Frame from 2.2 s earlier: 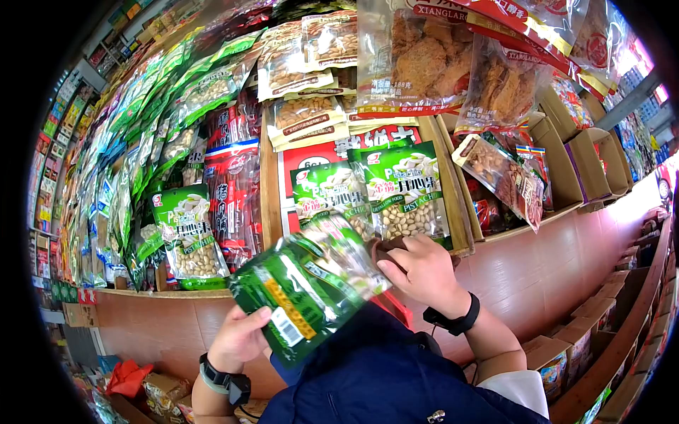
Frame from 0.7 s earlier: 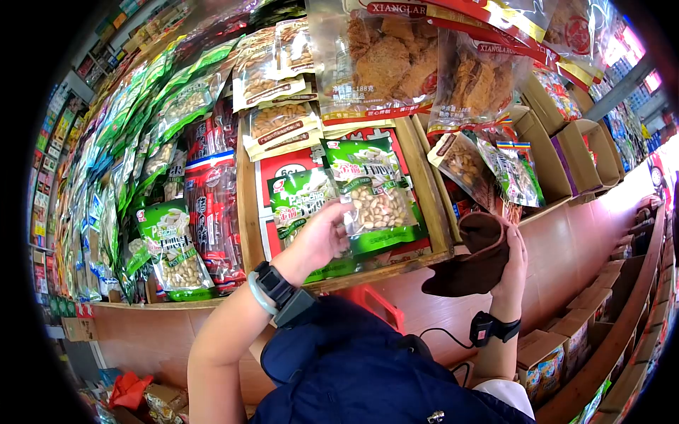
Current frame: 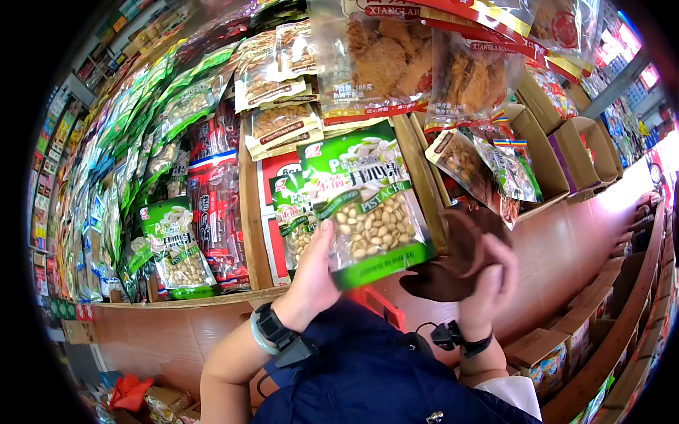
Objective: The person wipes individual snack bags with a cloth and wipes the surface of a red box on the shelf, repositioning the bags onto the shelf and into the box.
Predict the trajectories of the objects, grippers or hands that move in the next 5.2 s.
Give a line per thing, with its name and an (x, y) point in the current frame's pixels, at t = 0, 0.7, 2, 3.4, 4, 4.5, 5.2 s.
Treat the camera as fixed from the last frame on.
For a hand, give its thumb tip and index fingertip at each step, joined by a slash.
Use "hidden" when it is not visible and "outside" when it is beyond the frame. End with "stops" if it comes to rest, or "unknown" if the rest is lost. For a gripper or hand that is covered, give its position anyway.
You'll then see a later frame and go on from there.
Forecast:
green pistachio bag: (364, 205) (360, 247) (392, 265) (471, 224) (492, 157) stops
green pistachio bag: (297, 215) (297, 215) (297, 215) (297, 215) (308, 222) (281, 211) (374, 276)
brown cloth: (458, 258) (446, 246) (411, 273) (431, 299) (470, 241) (479, 244) (374, 248)
left hand: (330, 217)/(358, 208) (326, 251)/(369, 252) (377, 301)/(381, 281) (338, 241)/(339, 226) (304, 237)/(305, 238) (250, 231)/(249, 212) (357, 288)/(365, 271)
right hand: (487, 263)/(482, 237) (447, 253)/(448, 236) (358, 325)/(345, 292) (516, 230)/(500, 219) (508, 208)/(494, 197) (506, 228)/(500, 209) (378, 271)/(376, 235)

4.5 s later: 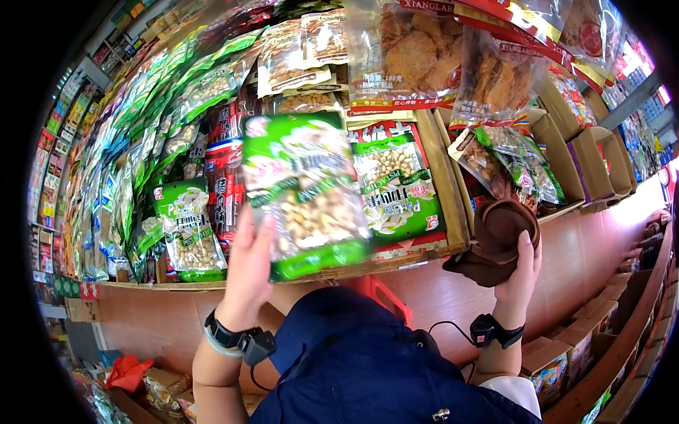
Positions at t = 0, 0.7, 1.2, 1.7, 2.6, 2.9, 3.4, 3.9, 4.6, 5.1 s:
green pistachio bag: (304, 196) (393, 268) (367, 270) (371, 283) (531, 188) (516, 163) stops
green pistachio bag: (395, 189) (395, 189) (395, 189) (395, 189) (395, 189) (398, 185) (405, 187) (375, 207) (405, 253) (388, 270)
brown cloth: (496, 244) (394, 240) (445, 234) (418, 241) (509, 257) (507, 234) (473, 232) (508, 249) (452, 274) (463, 237)
left hand: (269, 215)/(268, 196) (373, 281)/(381, 263) (335, 285)/(345, 266) (338, 283)/(346, 262) (357, 205)/(353, 203) (379, 196)/(377, 202) (373, 179)/(382, 178) (353, 233)/(354, 211) (381, 258)/(389, 237) (353, 281)/(365, 264)
right hand: (524, 230)/(519, 211) (395, 264)/(396, 227) (460, 228)/(457, 218) (418, 253)/(425, 237) (564, 219)/(551, 204) (537, 209)/(521, 198) (482, 235)/(493, 212) (529, 266)/(547, 242) (425, 312)/(453, 270) (477, 234)/(484, 220)

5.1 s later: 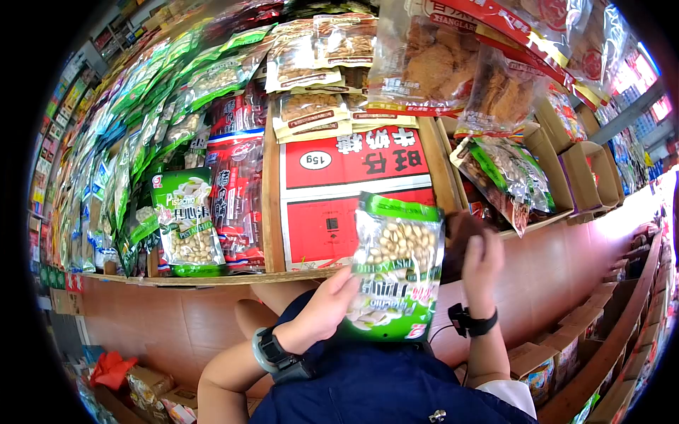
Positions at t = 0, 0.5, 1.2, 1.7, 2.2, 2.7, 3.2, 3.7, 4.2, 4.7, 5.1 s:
green pistachio bag: (395, 267) (394, 278) (384, 251) (370, 243) (506, 234) (511, 171) stops
brown cloth: (463, 238) (401, 246) (412, 273) (449, 269) (469, 309) (502, 231) (416, 207) (355, 169) stops
pink paper slip: hidden hidden hidden hidden (399, 235) (399, 235) (399, 235) (398, 236) (404, 240) (458, 251) (476, 314)
left hand: (358, 278)/(369, 262) (370, 287)/(380, 280) (355, 264)/(361, 252) (334, 261)/(340, 242) (339, 256)/(356, 245) (269, 240)/(272, 217) (255, 236)/(252, 215) (254, 235)/(254, 218) (256, 235)/(255, 221) stops
right hand: (476, 236)/(483, 223) (377, 275)/(375, 244) (382, 299)/(374, 279) (466, 266)/(446, 250) (536, 271)/(530, 258) (535, 198)/(509, 188) (422, 155)/(428, 134) (391, 217)/(386, 213) (399, 222)/(400, 216) (472, 248)/(458, 254) (486, 295)/(480, 289)

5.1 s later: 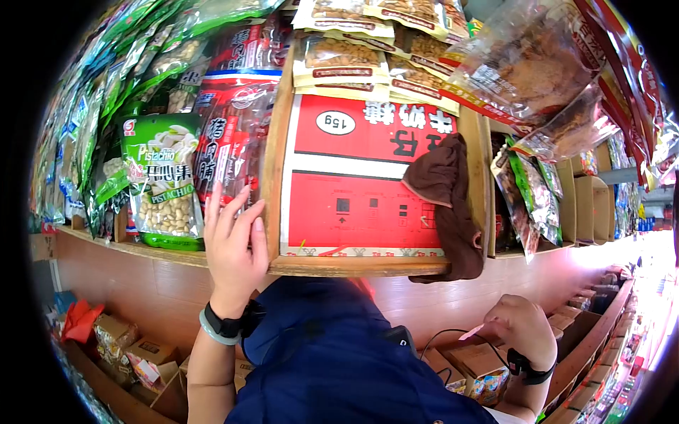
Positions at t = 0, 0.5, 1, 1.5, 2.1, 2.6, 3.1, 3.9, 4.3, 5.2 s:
brown cloth: (448, 201) (444, 192) (421, 205) (453, 202) (401, 206) (411, 191) (435, 195) (410, 187) (404, 182) (359, 144)
stack of cream-colored nut bags: (341, 66) (341, 66) (341, 66) (341, 66) (341, 66) (341, 66) (341, 66) (351, 39) (340, 58) (350, 18)
left hand: (258, 217)/(262, 201) (258, 218)/(262, 202) (259, 219)/(263, 202) (259, 219)/(265, 203) (255, 219)/(261, 203) (262, 220)/(264, 203) (311, 175)/(314, 142) (328, 19)/(341, 32) (328, 61)/(335, 71) outside/(345, 1)
right hand: (496, 322)/(492, 315) (428, 196)/(439, 158) (413, 205)/(398, 191) (418, 135)/(411, 115) (382, 189)/(360, 187) (351, 113)/(381, 110) (432, 157)/(454, 129) (383, 132)/(394, 95) (382, 130)/(391, 93) (350, 80)/(342, 62)

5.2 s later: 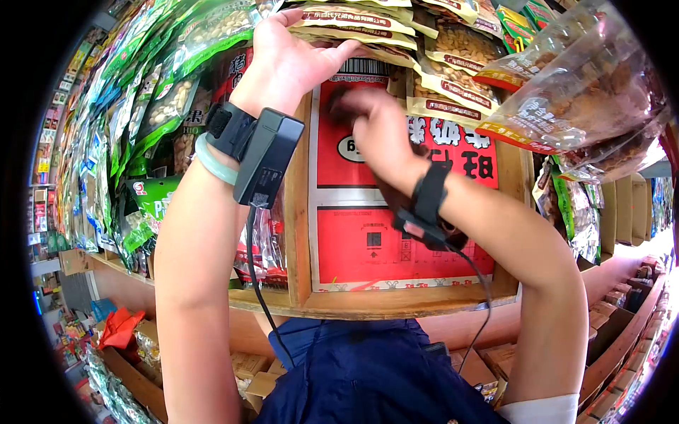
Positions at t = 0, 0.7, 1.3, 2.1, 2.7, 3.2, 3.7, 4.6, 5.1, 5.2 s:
brown cloth: (384, 175) (402, 230) (471, 204) (470, 170) (481, 151) (419, 254) (400, 232) (432, 243) (408, 246) (430, 242)
stack of cream-colored nut bags: (352, 26) (354, 47) (353, 71) stops
stack of cream-colored nut bags: (451, 93) (451, 93) (450, 89) (457, 83) (470, 38) (456, 86) (453, 96) stops
left hand: (308, 12)/(342, 7) (313, 37)/(342, 39) (414, 78)/(426, 83) (423, 65)/(447, 72) (430, 17)/(463, 29) (425, 58)/(453, 83) (307, 275)/(311, 243) (272, 278)/(275, 258) stops
right hand: (366, 100)/(354, 79) (414, 209)/(384, 210) (460, 235)/(480, 176) (465, 158)/(468, 145) (469, 98)/(471, 78) (431, 255)/(406, 254) (419, 235)/(383, 212) (431, 280)/(416, 284) (392, 279)/(369, 283) (415, 286)/(395, 291)

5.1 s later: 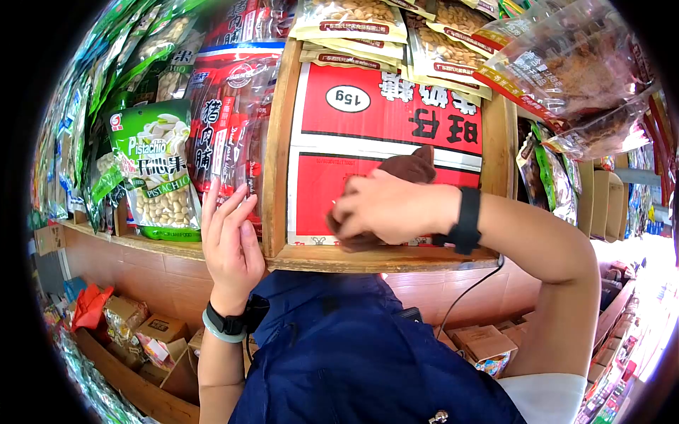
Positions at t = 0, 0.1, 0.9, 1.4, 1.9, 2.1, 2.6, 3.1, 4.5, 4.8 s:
brown cloth: (390, 196) (413, 194) (376, 184) (453, 200) (390, 195) (414, 195) (454, 210) (453, 210) (496, 324) (470, 308)
left hand: (241, 218)/(250, 193) (242, 217)/(249, 193) (241, 216)/(251, 193) (243, 218)/(250, 196) (239, 217)/(250, 196) (239, 218)/(250, 197) (245, 220)/(252, 198) (244, 220)/(252, 198) (251, 223)/(259, 204) (251, 225)/(260, 206)
right hand: (372, 230)/(347, 234) (396, 240)/(374, 245) (358, 199)/(328, 207) (449, 240)/(437, 242) (362, 225)/(342, 226) (395, 243)/(381, 241) (475, 249)/(440, 243) (451, 232)/(435, 238) (510, 310)/(520, 286) (490, 308)/(489, 307)

